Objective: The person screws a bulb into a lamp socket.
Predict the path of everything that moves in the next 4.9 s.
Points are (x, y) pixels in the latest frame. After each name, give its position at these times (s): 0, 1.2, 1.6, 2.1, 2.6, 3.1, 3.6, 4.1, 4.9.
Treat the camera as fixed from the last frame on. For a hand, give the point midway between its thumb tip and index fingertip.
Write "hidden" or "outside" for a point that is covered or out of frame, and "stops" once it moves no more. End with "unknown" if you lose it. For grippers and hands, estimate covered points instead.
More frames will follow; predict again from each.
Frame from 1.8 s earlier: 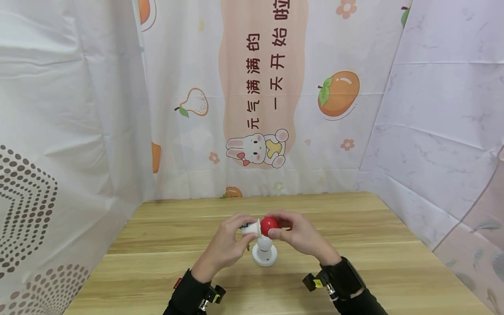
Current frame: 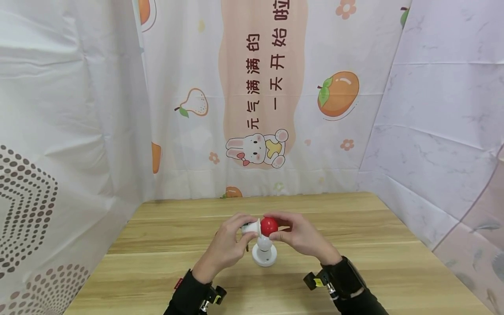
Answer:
red light bulb: (269, 227) (266, 221) (260, 212) (263, 213) (265, 216) (275, 216) (285, 214) (295, 216) (301, 225)
white plug-in lamp socket: (252, 227) (253, 227) (257, 225) (262, 227) (265, 229) (277, 228) (287, 227) (297, 227) (305, 235)
left hand: (262, 230) (262, 230) (261, 225) (267, 226) (270, 228) (282, 228) (291, 229) (298, 231) (308, 240)
right hand: (271, 228) (269, 221) (269, 222) (267, 226) (269, 228) (280, 226) (290, 224) (299, 224) (308, 235)

